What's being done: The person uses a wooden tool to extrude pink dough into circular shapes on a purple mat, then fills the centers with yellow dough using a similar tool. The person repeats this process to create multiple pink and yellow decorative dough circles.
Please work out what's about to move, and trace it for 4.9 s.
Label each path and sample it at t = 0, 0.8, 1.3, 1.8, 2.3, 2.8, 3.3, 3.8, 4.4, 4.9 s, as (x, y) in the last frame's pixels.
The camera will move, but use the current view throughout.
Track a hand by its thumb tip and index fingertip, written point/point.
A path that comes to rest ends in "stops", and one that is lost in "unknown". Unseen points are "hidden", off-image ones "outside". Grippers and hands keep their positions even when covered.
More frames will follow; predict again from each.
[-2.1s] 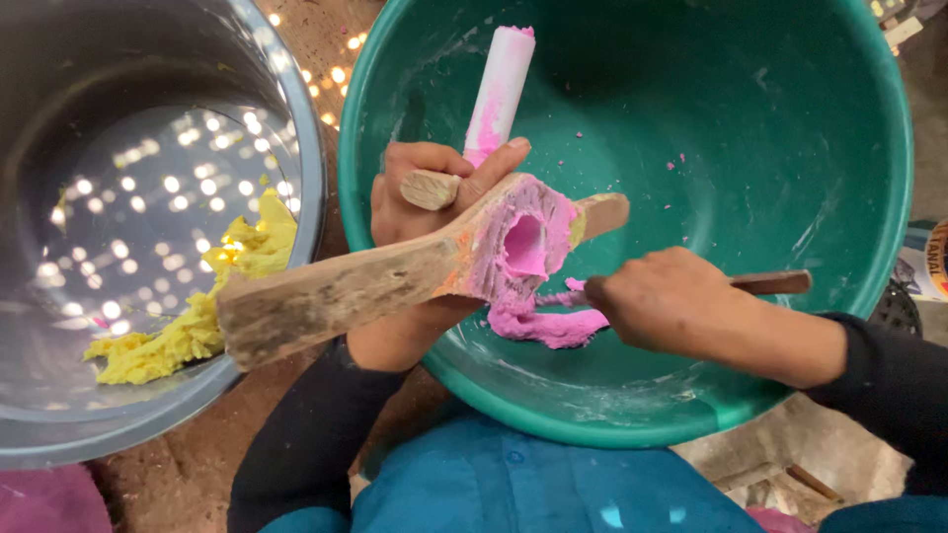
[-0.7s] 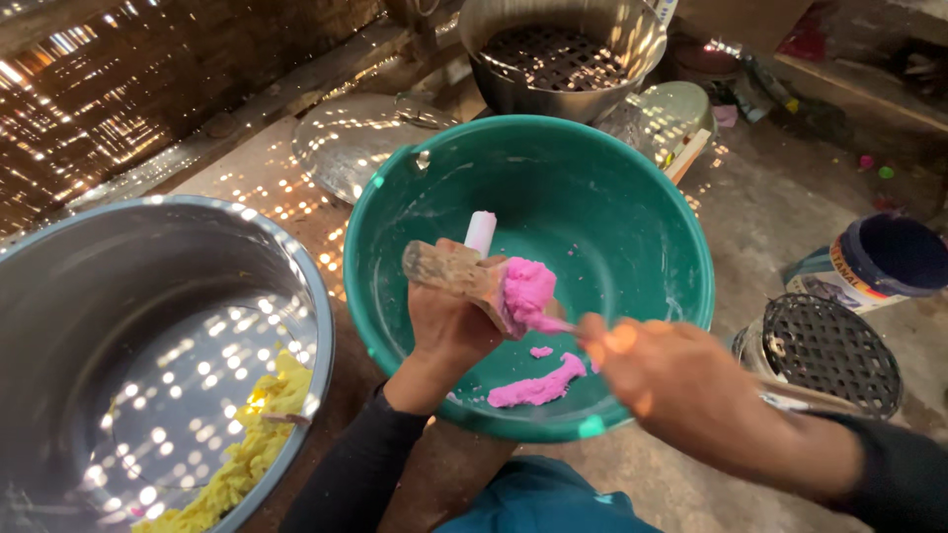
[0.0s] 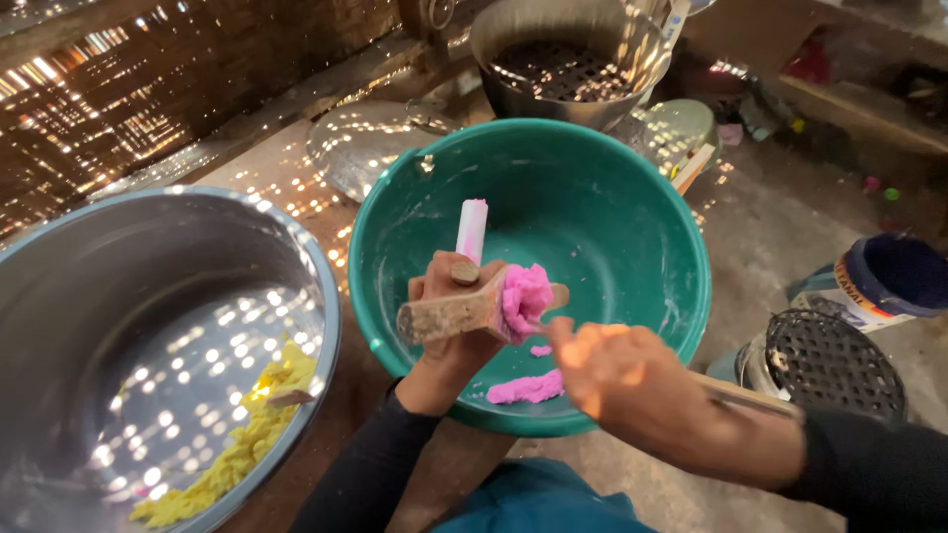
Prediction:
wooden dough press with gold barrel: (489, 308) (449, 304) (435, 289) (419, 380) outside outside outside outside outside outside
wooden plunger with white rod: (468, 252) (437, 232) (420, 237) (449, 298) (350, 424) outside outside outside outside outside
long wooden spatula with pink dough: (696, 382) (569, 325) (678, 379) (536, 398) (536, 398) (536, 398) (536, 398) (536, 398) hidden hidden
left hand: (520, 294)/(506, 293) (486, 277)/(459, 269) (479, 265)/(452, 257) (468, 343)/(431, 333) outside outside outside outside outside outside
right hand: (588, 355)/(572, 319) (557, 336)/(556, 320) (635, 382)/(635, 361) (574, 508)/(551, 445) (482, 498)/(476, 460) outside outside outside outside outside

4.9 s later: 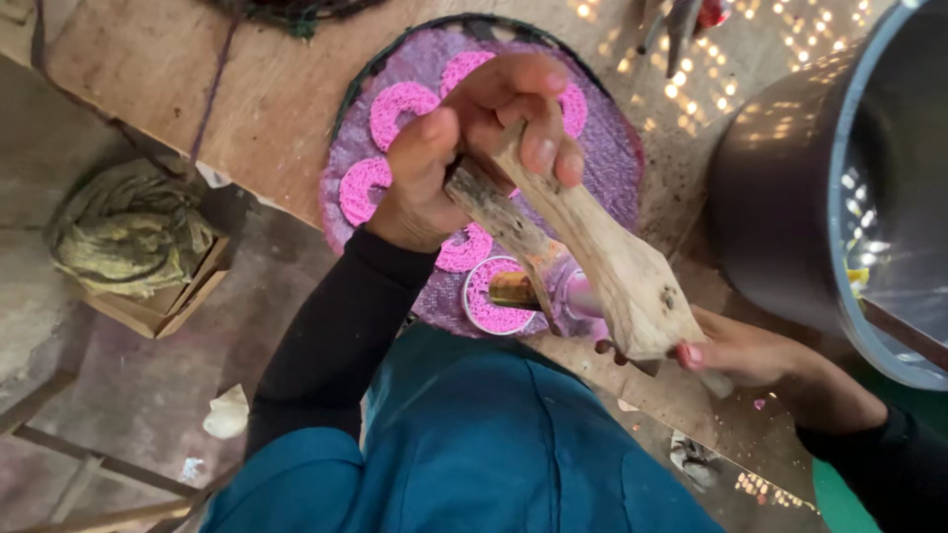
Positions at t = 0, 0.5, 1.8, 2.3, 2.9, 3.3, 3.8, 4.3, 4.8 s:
wooden dough press with gold barrel: (536, 274) (506, 282) (484, 260) (471, 242) (472, 200) (599, 222) (557, 212) (559, 218) (532, 207)
wooden plunger with white rod: (630, 289) (570, 280) (562, 225) (532, 181) (536, 164) (706, 233) (613, 204) (614, 212) (579, 196)
white plastic ring mold: (499, 296) (499, 296) hidden (532, 298) (538, 251) (544, 212) stops
left hand: (437, 118)/(540, 102) (413, 101)/(443, 110) (559, 283)/(528, 175) (546, 250)/(509, 157) (546, 227)/(524, 145) (590, 251)/(658, 88) (463, 27)/(491, 80) (476, 48)/(488, 78) (425, 13)/(450, 43)
right hand: (685, 352)/(643, 313) (611, 342)/(592, 329) (521, 308)/(512, 264) (531, 339)/(538, 265) (622, 223)/(640, 149) (757, 334)/(679, 270) (674, 263)/(641, 266) (665, 262)/(663, 294) (618, 254)/(629, 257)

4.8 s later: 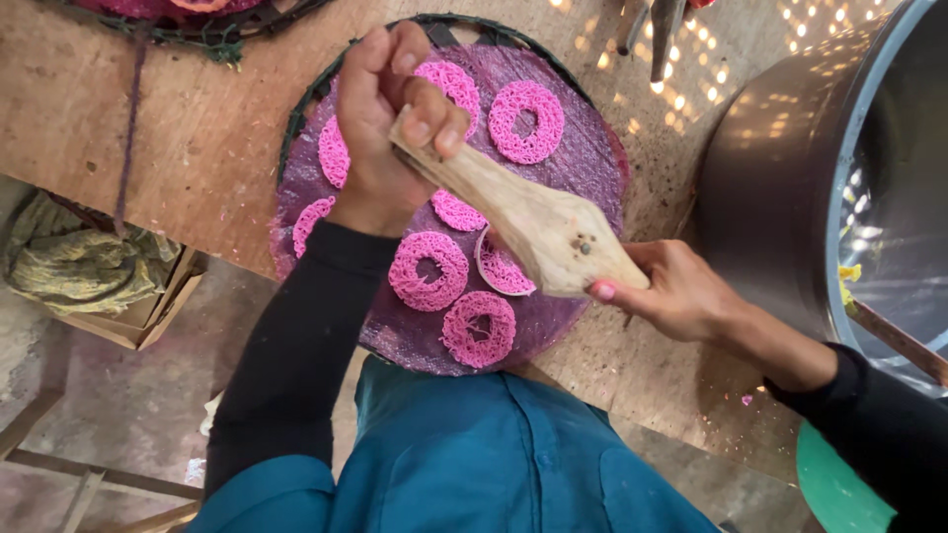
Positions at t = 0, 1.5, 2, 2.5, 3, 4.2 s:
wooden dough press with gold barrel: (501, 246) (438, 214) (455, 198) (324, 283) (341, 334) (594, 348)
wooden plunger with white rod: (551, 234) (499, 160) (427, 105) (266, 183) (325, 248) (641, 339)
white plastic ring mold: (508, 262) (611, 185) (597, 260) (585, 323) stops
round woven tray with purple mat: (449, 195) (449, 195) (449, 195) (499, 231) (544, 228) (523, 218)
left hand: (366, 36)/(398, 72) (528, 228)/(497, 118) (503, 186)/(463, 108) (397, 247)/(340, 181) (424, 296)/(391, 253) (528, 164)/(530, 234)
right hand: (593, 291)/(607, 282) (586, 235)/(642, 136) (621, 171)/(645, 125) (644, 168)/(631, 167) (639, 319)/(646, 299) (664, 376)/(654, 390)

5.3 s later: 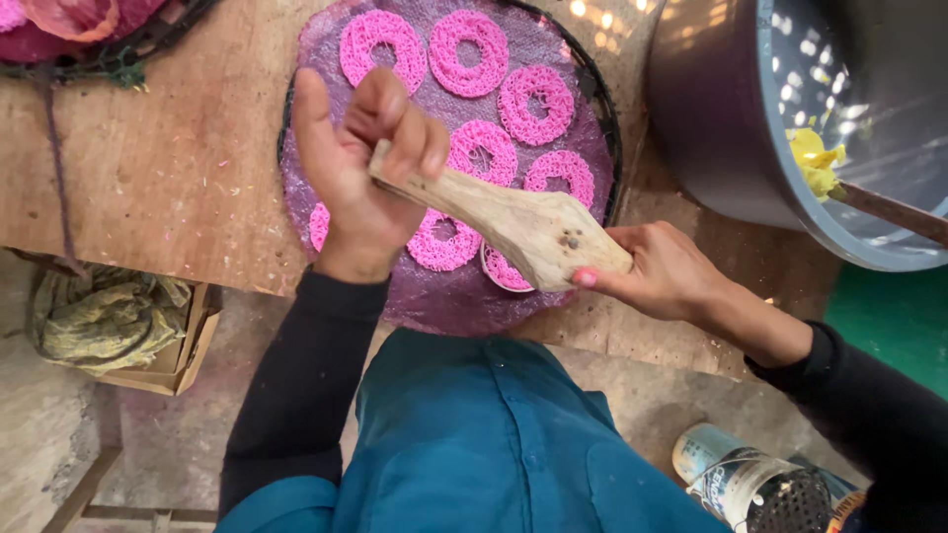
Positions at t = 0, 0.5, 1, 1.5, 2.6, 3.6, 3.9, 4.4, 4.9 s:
wooden dough press with gold barrel: (504, 259) (449, 169) (733, 392) outside outside outside outside outside outside
wooden plunger with white rod: (541, 234) (611, 274) outside outside outside outside outside outside outside
left hand: (304, 86)/(382, 135) (679, 299)/(677, 234) (713, 430)/(715, 384) outside outside outside outside outside outside
right hand: (578, 283)/(588, 256) (705, 316)/(740, 232) (943, 448)/outside outside outside outside outside outside outside

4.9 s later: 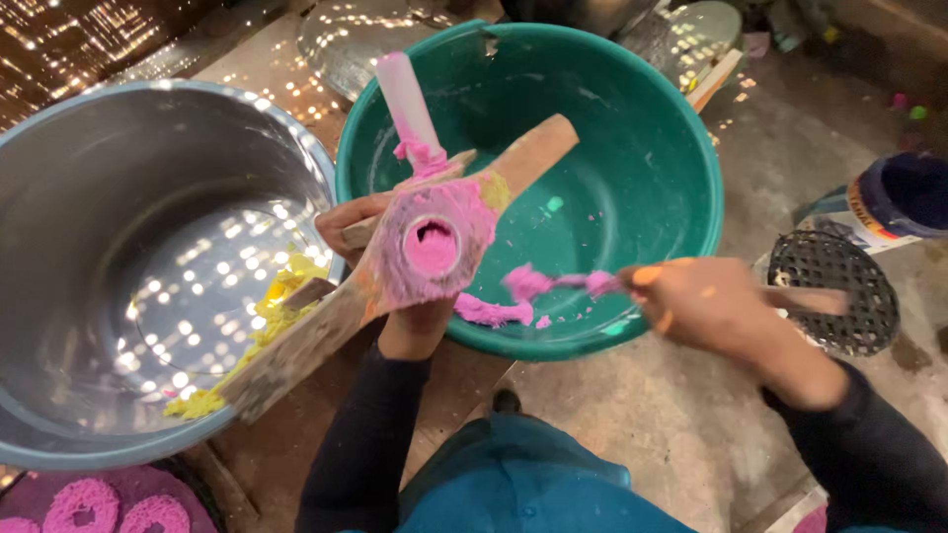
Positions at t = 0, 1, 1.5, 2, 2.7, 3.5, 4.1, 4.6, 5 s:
wooden dough press with gold barrel: (422, 249) outside outside outside outside outside outside outside outside
wooden plunger with white rod: (424, 163) (356, 520) outside outside outside outside outside outside outside
long wooden spatula with pink dough: (674, 289) (547, 343) (394, 530) hidden hidden hidden hidden hidden hidden
left hand: (485, 243)/(458, 213) outside outside outside outside outside outside outside outside
right hand: (638, 298)/(621, 281) (540, 288)/(550, 268) outside outside outside outside/(206, 531) outside outside outside

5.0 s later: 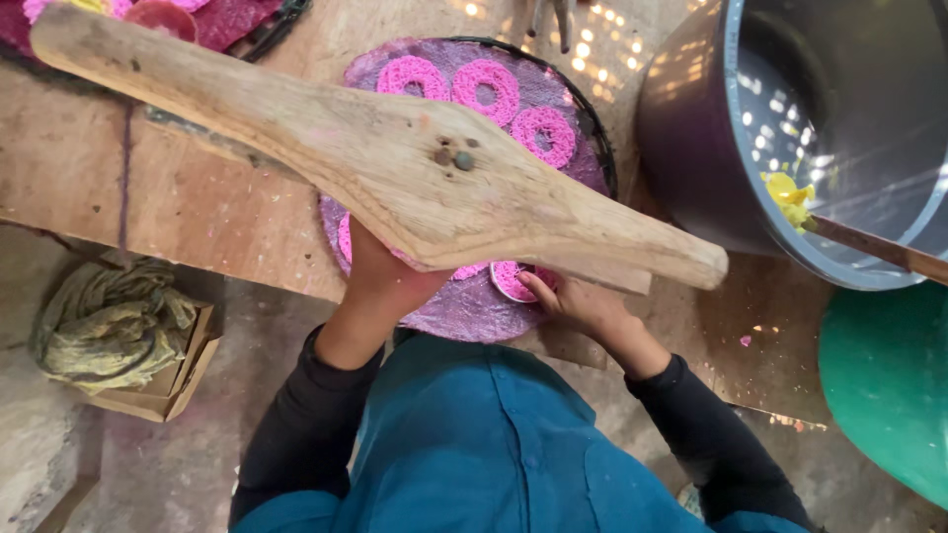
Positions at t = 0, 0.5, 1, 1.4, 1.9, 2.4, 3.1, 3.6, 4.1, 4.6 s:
wooden dough press with gold barrel: (393, 249) (380, 254) (374, 258) (352, 263) (298, 264) (204, 242) (140, 210) (132, 193) (158, 167) (158, 167)
wooden plunger with white rod: (437, 178) (406, 182) (391, 185) (353, 186) (283, 190) (126, 175) (103, 160) (93, 144) (124, 117) (124, 117)
white plastic ring mold: (521, 277) (527, 278) (518, 290) (476, 314) (477, 311) (637, 298) hidden hidden (675, 295) (675, 295)
wooden dough press with red barrel: (555, 18) (555, 18) (555, 18) (555, 18) (555, 18) (555, 18) outside outside (546, 111) (662, 296)
left hand: (476, 245)/(443, 174) (457, 251)/(411, 172) (410, 246)/(388, 175) (420, 259)/(378, 194) (348, 243)/(304, 186) (268, 220)/(175, 172) (192, 200)/(175, 183) (190, 210)/(156, 227) (346, 226)/(277, 145) (683, 303)/(683, 277)
right hand: (522, 282)/(525, 263) (528, 309)/(523, 245) (516, 332)/(520, 249) (461, 359)/(480, 270) (483, 353)/(484, 347) (617, 338)/(627, 331) outside outside (598, 228)/(573, 186) outside/(897, 150)

